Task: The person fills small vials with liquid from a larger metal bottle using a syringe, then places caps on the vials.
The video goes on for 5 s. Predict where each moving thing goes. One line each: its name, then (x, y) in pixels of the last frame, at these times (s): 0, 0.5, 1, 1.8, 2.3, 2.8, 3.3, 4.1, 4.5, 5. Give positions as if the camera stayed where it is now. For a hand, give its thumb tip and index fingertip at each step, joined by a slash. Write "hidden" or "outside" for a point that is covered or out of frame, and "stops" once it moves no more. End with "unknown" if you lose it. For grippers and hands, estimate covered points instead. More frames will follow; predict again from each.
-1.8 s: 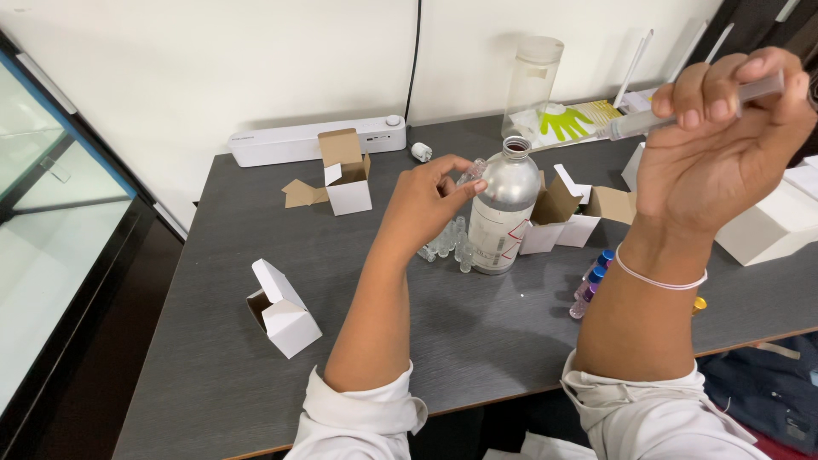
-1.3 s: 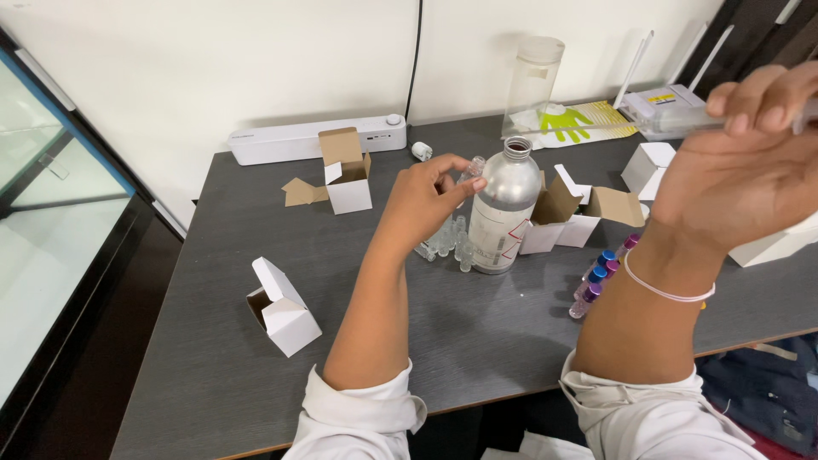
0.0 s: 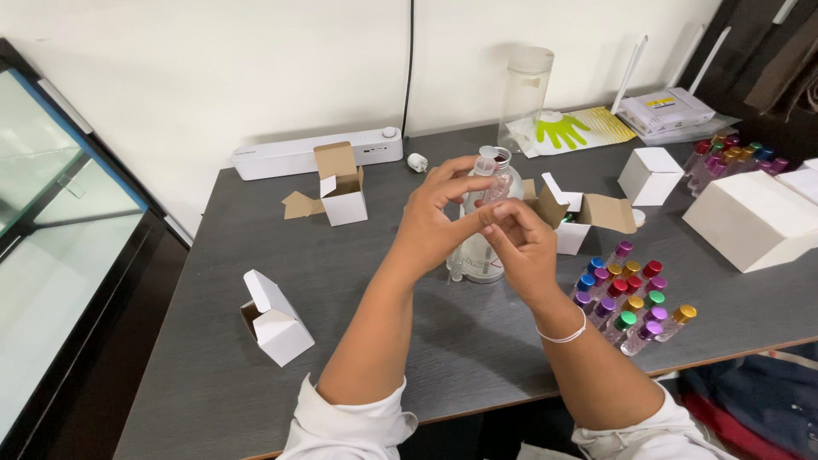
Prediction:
clear plastic syringe: (484, 166) (410, 120) (461, 105) (475, 124) (464, 120) (474, 112) (484, 112) (485, 113) (480, 115) (368, 134)
small glass vial: (492, 199) (487, 217) (498, 216) (496, 214) (495, 214) (496, 214) (496, 214) (496, 214) (494, 214) (501, 210)
left hand: (504, 213)/(495, 185) (426, 135)/(438, 121) (459, 110)/(437, 73) (447, 106)/(472, 94) (434, 110)/(461, 96) (448, 99)/(477, 93) (465, 94)/(490, 99) (467, 93)/(495, 102) (453, 94)/(487, 97) (300, 139)/(349, 119)
right hand: (485, 225)/(495, 211) (479, 237)/(478, 230) (490, 236)/(488, 228) (491, 234)/(486, 224) (490, 233)/(486, 227) (491, 233)/(484, 226) (491, 233)/(486, 226) (491, 233)/(486, 226) (490, 234)/(483, 227) (492, 229)/(488, 220)

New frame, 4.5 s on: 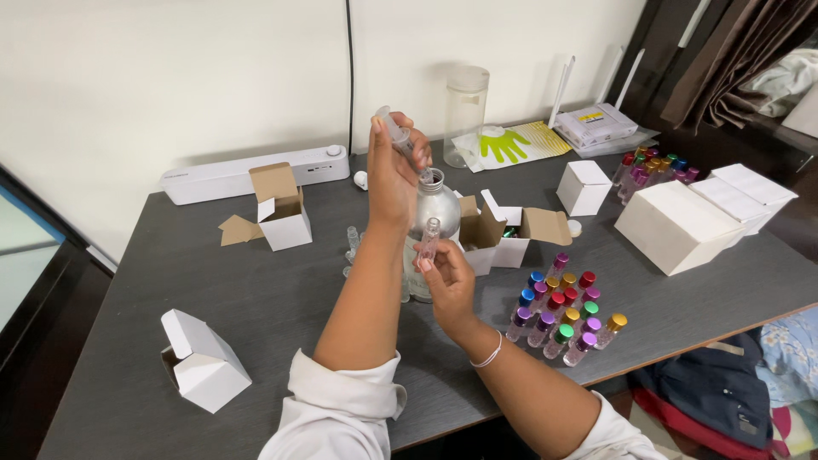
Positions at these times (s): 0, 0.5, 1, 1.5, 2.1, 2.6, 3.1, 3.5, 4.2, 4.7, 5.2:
clear plastic syringe: (403, 141) (278, 165) (234, 178) (226, 185) (218, 194) (231, 194) (269, 188) (394, 136) (414, 140) (415, 137) (383, 140)
small glass vial: (429, 238) (434, 234) (431, 228) (423, 236) (411, 243) (414, 241) (425, 234) stops
left hand: (371, 120)/(409, 123) (199, 173)/(256, 150) (136, 180)/(194, 165) (126, 171)/(192, 168) (129, 176)/(163, 172) (169, 176)/(176, 175) (200, 189)/(234, 180) (368, 106)/(400, 114) (411, 131)/(421, 104) (410, 120)/(422, 102) (355, 132)/(383, 106)
right hand: (425, 258)/(420, 251) (426, 254)/(423, 244) (423, 244)/(425, 234) (415, 254)/(420, 242) (405, 260)/(410, 247) (407, 259)/(411, 247) (414, 251)/(419, 243) stops

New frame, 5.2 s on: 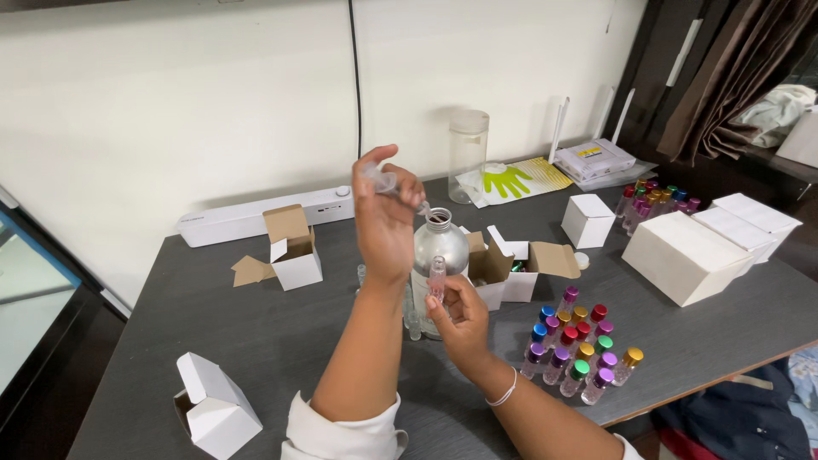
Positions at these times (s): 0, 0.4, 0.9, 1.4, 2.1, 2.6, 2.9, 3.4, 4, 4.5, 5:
clear plastic syringe: (395, 188) (260, 232) (265, 237) (272, 239) (269, 241) (342, 220) (302, 236) (399, 207) (399, 203) (399, 203) (409, 187)
left hand: (368, 181)/(394, 157) (178, 254)/(220, 210) (181, 239)/(231, 202) (188, 230)/(222, 186) (192, 239)/(207, 190) (287, 222)/(330, 207) (235, 252)/(279, 230) (384, 209)/(399, 191) (378, 201)/(381, 166) (374, 200)/(386, 162) (389, 180)/(411, 151)

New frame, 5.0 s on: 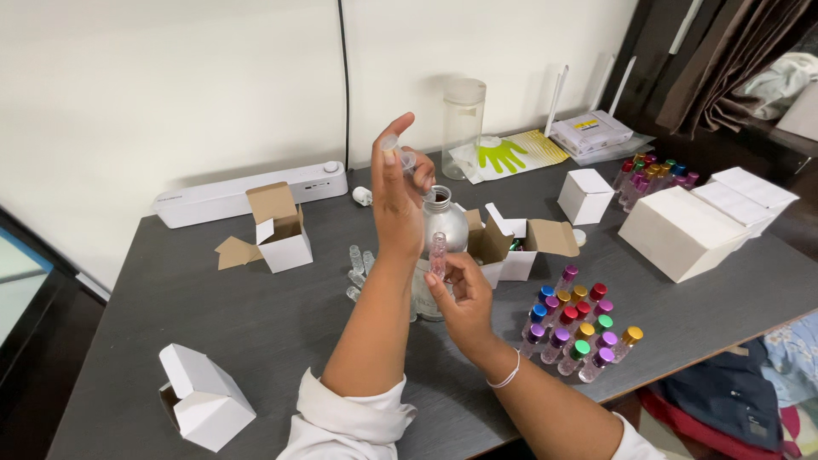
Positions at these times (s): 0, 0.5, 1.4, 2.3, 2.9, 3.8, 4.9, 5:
clear plastic syringe: (406, 161) (435, 158) (424, 161) (255, 195) (241, 211) (250, 215) (357, 177) (390, 177)
left hand: (385, 153)/(408, 120) (426, 148)/(450, 124) (410, 147)/(443, 163) (162, 220)/(238, 185) (134, 211)/(214, 204) (169, 199)/(214, 206) (301, 168)/(331, 148) (355, 164)/(376, 150)

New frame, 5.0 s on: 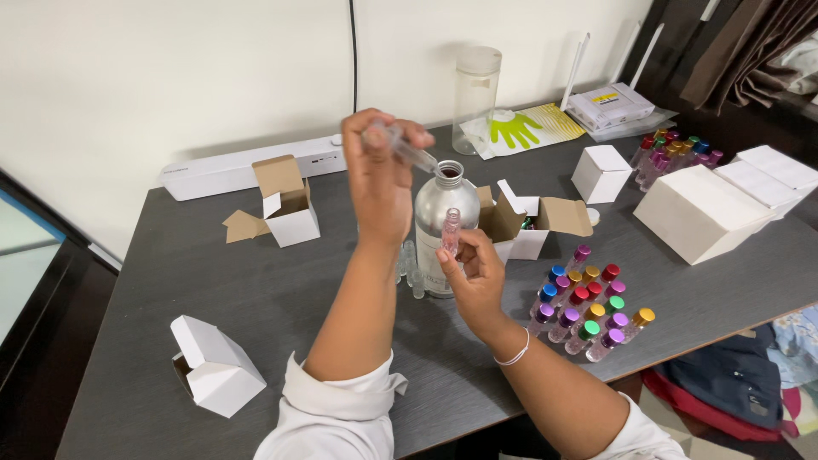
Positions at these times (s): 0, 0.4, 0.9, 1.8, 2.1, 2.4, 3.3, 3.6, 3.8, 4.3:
clear plastic syringe: (404, 148) (448, 161) stops
small glass vial: (450, 231) (450, 231) (454, 231) (419, 287) (444, 311) (463, 314) (451, 300) (447, 299) (447, 294) (436, 303)
small white roller-ball plug: hidden hidden hidden hidden hidden hidden hidden hidden (509, 242) (472, 274)
left hand: (370, 133)/(392, 119) (451, 142)/(460, 144) (408, 171)/(427, 173) (439, 294)/(431, 284) (466, 315)/(459, 307) (478, 323)/(471, 317) (467, 310)/(462, 304) (464, 305)/(462, 300) (463, 303)/(462, 297) (442, 300)/(443, 292)
right hand: (440, 247)/(448, 238) (440, 249)/(449, 237) (444, 250)/(452, 238) (491, 274)/(487, 275) (487, 186)/(484, 194) (481, 249)/(479, 235) (484, 242)/(487, 231) (496, 225)/(490, 221) (511, 245)/(508, 240) (471, 280)/(471, 262)

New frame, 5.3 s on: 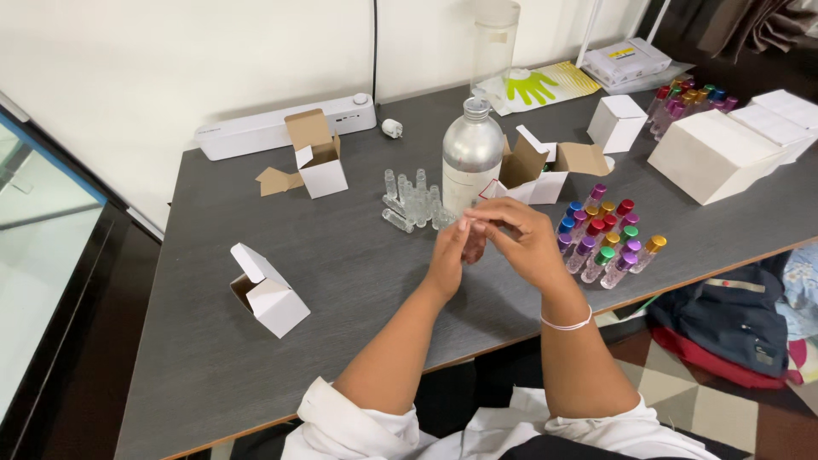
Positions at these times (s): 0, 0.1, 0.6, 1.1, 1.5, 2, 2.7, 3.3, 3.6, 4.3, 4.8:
small glass vial: (473, 241) (471, 244) (467, 246) (469, 245) (485, 246) (480, 247) (474, 248) (470, 244) (462, 241) (458, 237) (456, 235)
small white roller-ball plug: (470, 220) (469, 222) (466, 227) (466, 228) hidden hidden (481, 243) (477, 240) (468, 232) (464, 226) (462, 224)
left hand: (464, 217)/(481, 241) (462, 211)/(481, 242) (469, 215)/(472, 254) (470, 220)/(477, 254) (495, 234)/(487, 271) (468, 230)/(478, 261) (467, 224)/(475, 256) (461, 215)/(474, 260) (459, 220)/(476, 256) (444, 212)/(486, 239) (435, 207)/(482, 239)
right hand: (472, 223)/(466, 209) (469, 227)/(462, 207) (465, 238)/(471, 177) (467, 241)/(472, 180) (483, 178)/(454, 170) (454, 176)/(425, 208) (476, 183)/(476, 175) (552, 144)/(546, 141) (543, 167)/(541, 165) (549, 165)/(542, 154) (537, 167)/(539, 163)

